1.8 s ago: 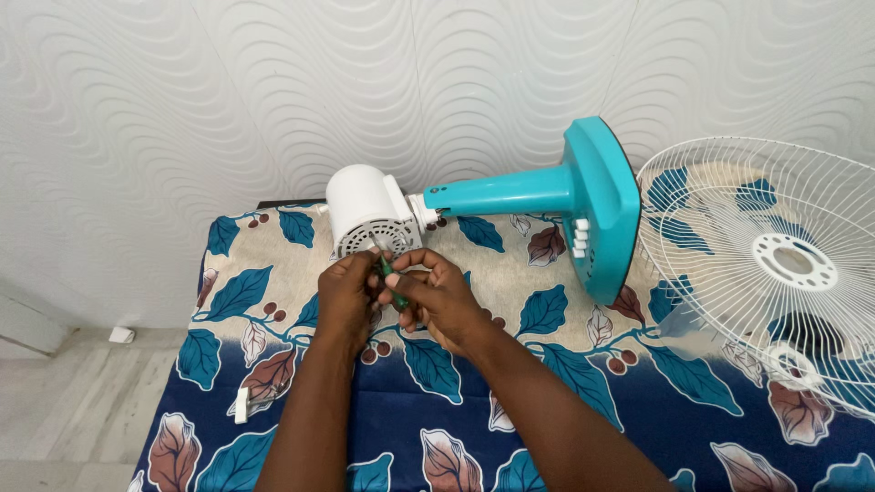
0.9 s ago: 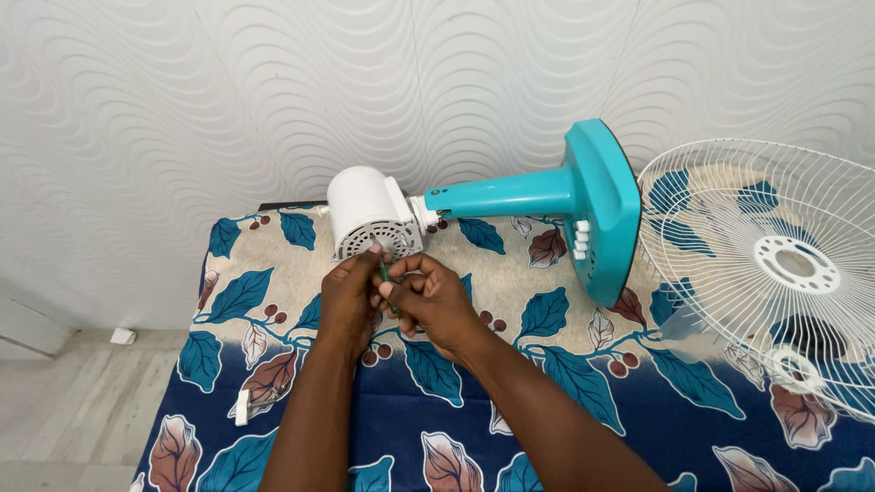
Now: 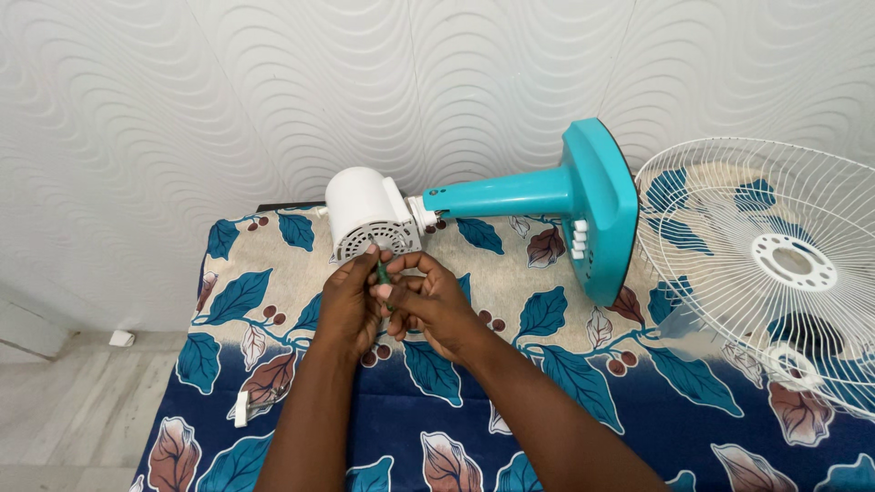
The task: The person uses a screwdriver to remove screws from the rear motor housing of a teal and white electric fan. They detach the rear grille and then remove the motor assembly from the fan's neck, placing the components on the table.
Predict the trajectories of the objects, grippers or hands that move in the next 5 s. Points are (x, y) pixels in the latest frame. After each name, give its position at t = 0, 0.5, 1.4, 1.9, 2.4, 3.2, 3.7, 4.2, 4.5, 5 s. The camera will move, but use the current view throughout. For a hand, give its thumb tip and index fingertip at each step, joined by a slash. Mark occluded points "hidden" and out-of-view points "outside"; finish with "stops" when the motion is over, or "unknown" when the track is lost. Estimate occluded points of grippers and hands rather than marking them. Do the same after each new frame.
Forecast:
green screwdriver: (383, 275) (385, 274) (384, 272) (393, 272) (385, 257) (391, 261) (384, 255) (389, 262) stops
left hand: (370, 248)/(388, 257) (369, 250)/(388, 257) (366, 258)/(379, 280) (378, 268)/(397, 275) stops
right hand: (383, 290)/(389, 269) (383, 292)/(391, 272) (389, 284)/(390, 269) (391, 284)/(395, 266) (379, 276)/(389, 277) (387, 273)/(401, 271) (386, 283)/(383, 261) (380, 276)/(392, 260) (381, 270)/(403, 280) (382, 274)/(398, 287)

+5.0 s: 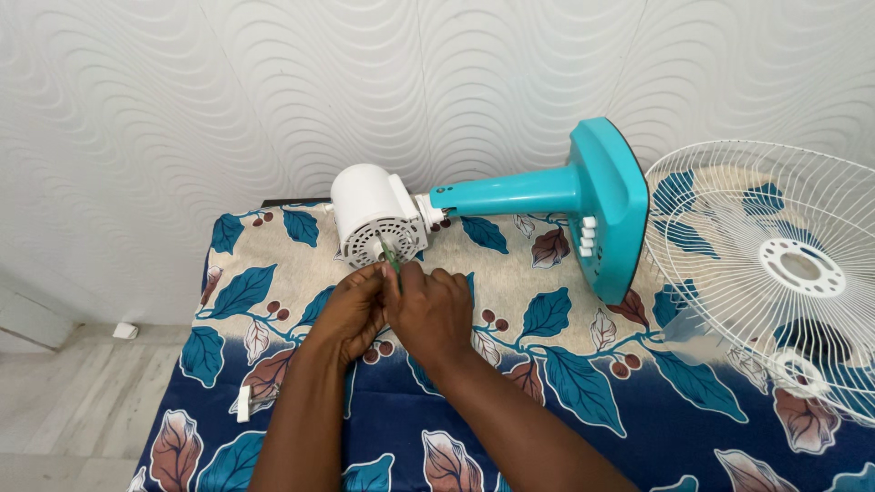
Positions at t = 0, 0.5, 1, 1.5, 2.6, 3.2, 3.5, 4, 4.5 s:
right hand: (386, 270)/(402, 284) (386, 275)/(397, 278) (388, 286)/(383, 267) (387, 274)/(400, 261) (380, 282)/(380, 266) (391, 286)/(381, 265) (383, 273)/(390, 255) (387, 275)/(388, 255) (389, 269)/(397, 264)

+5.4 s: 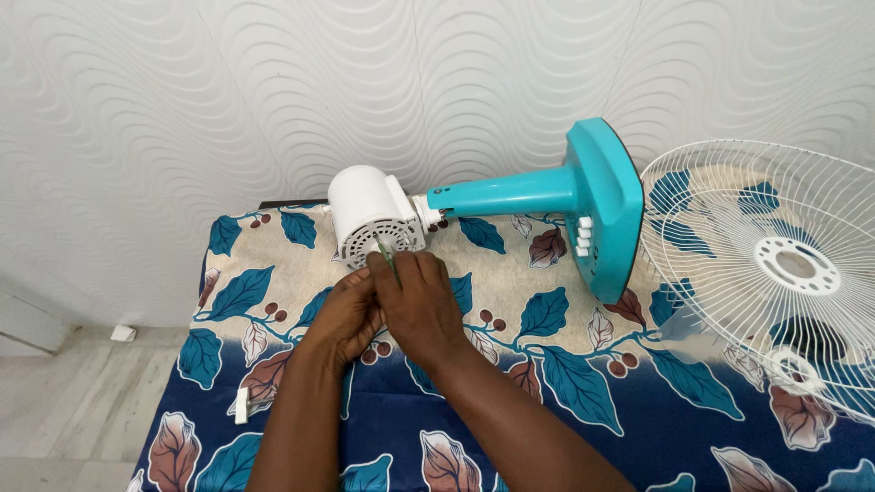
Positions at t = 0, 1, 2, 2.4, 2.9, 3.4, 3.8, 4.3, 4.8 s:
left hand: (381, 265)/(402, 266) (384, 266)/(400, 264) (386, 267)/(402, 264) (382, 271)/(399, 267) (381, 268)/(403, 268) (381, 269)/(397, 267) (379, 267)/(396, 273) (378, 260)/(378, 266) (378, 248)/(384, 268)
right hand: (384, 288)/(373, 252) (388, 282)/(386, 250) (392, 283)/(391, 244) (380, 290)/(368, 257) (385, 280)/(383, 250) (381, 292)/(370, 258) (379, 286)/(371, 256) (382, 270)/(388, 255) (380, 270)/(390, 252)

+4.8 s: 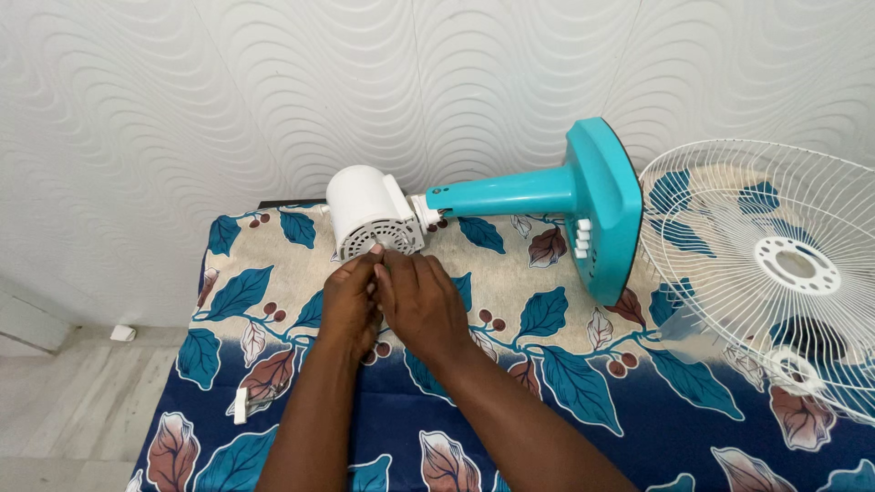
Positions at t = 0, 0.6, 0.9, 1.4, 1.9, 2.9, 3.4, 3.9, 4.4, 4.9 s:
green screwdriver: (379, 260) (391, 272) (390, 265) (380, 256) (382, 255) (378, 251) (389, 265) (392, 273) (384, 272) (382, 260)
right hand: (378, 270)/(388, 252) (378, 273)/(402, 283) (380, 268)/(405, 285) (376, 270)/(388, 272) (382, 281)/(382, 271) (378, 292)/(364, 258) (383, 286)/(369, 253) (380, 291)/(363, 264) (374, 279)/(387, 257) (383, 274)/(390, 260)

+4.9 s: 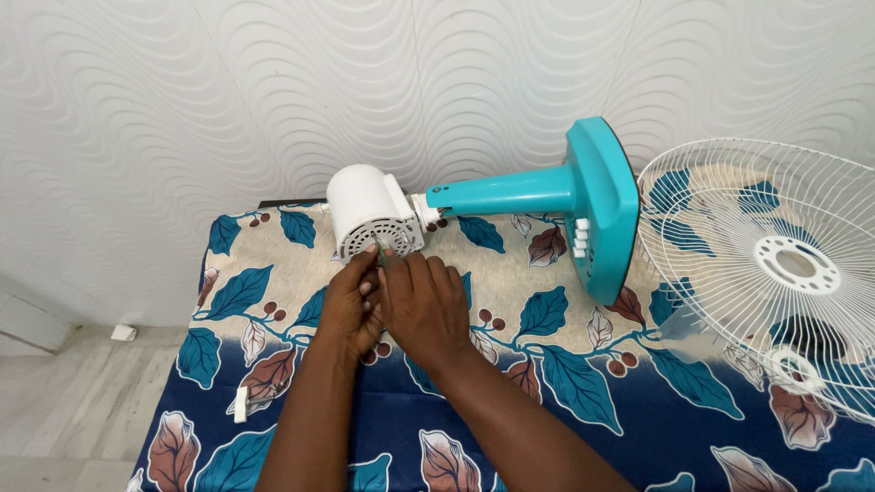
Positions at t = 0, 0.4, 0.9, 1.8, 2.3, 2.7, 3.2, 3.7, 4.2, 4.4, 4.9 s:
left hand: (370, 246)/(378, 260) (370, 258)/(382, 263) (371, 247)/(388, 256) (374, 244)/(382, 264) (393, 261)/(383, 275) (393, 270)/(384, 274) (390, 254)/(385, 275) (391, 269)/(366, 239) (386, 258)/(360, 259) (398, 259)/(365, 267) (386, 262)/(382, 242)
right hand: (383, 274)/(390, 260) (375, 281)/(393, 260) (376, 290)/(370, 267) (390, 261)/(401, 248) (388, 261)/(396, 246) (387, 278)/(381, 249) (376, 257)/(384, 238) (382, 258)/(381, 237) (386, 263)/(384, 228) (383, 258)/(379, 235) (383, 260)/(378, 240)

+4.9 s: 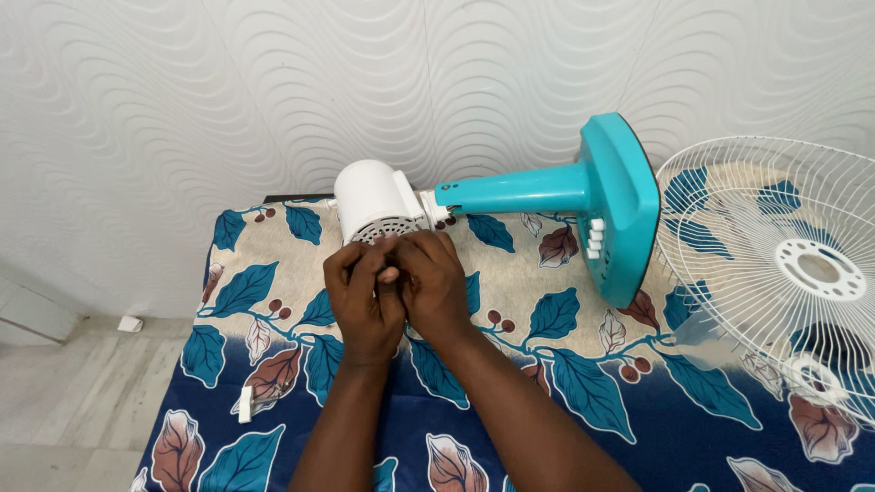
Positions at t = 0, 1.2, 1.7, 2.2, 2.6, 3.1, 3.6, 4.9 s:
green screwdriver: hidden (392, 255) (409, 243) (408, 252) (409, 260) (437, 241) (439, 238) hidden
white perforated motor grille: (386, 231) (386, 231) (386, 231) (386, 231) (386, 231) (386, 231) (387, 243) (385, 249)
left hand: (393, 262)/(389, 241) (412, 265)/(385, 260) (373, 250)/(366, 246) (351, 238)/(343, 234) (359, 236)/(342, 233) (372, 239)/(342, 236) (370, 238)/(344, 235) (374, 246)/(351, 242)
right hand: (390, 259)/(385, 239) (390, 270)/(392, 234) (396, 249)/(408, 226) (390, 251)/(402, 235) (399, 265)/(400, 239) (414, 237)/(427, 209) (411, 243)/(427, 214) (408, 259)/(421, 219)

